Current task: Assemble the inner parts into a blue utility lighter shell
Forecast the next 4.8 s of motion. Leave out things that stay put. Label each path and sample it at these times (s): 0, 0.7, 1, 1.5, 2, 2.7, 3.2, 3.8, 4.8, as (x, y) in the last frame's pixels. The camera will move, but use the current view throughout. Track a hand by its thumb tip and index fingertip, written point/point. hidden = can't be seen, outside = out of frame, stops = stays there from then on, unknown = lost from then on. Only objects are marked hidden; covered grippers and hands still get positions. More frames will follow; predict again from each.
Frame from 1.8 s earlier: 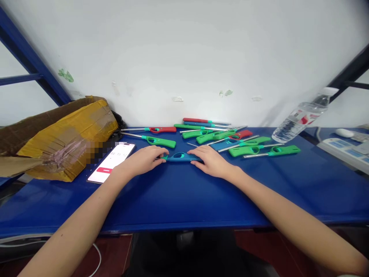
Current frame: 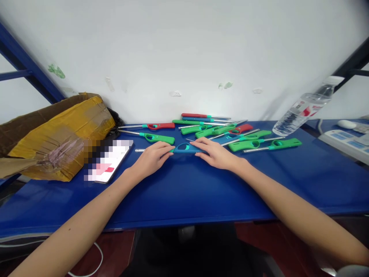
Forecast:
blue utility lighter: (184, 148) (186, 158) (188, 160) (195, 151) (195, 155) (189, 156) (201, 148) (171, 125) (162, 140)
left hand: (172, 153)/(177, 149) (177, 159)/(180, 156) (177, 161)/(180, 158) (176, 157)/(181, 156) (178, 141)/(182, 137) (179, 141)/(182, 144) (175, 150)/(177, 148) (171, 153)/(168, 139) (160, 144)/(160, 136)
right hand: (197, 155)/(187, 143) (196, 166)/(189, 162) (196, 167)/(189, 164) (200, 155)/(194, 154) (198, 148)/(188, 152) (191, 151)/(184, 157) (200, 150)/(194, 149) (177, 125)/(175, 125) (161, 124)/(156, 121)

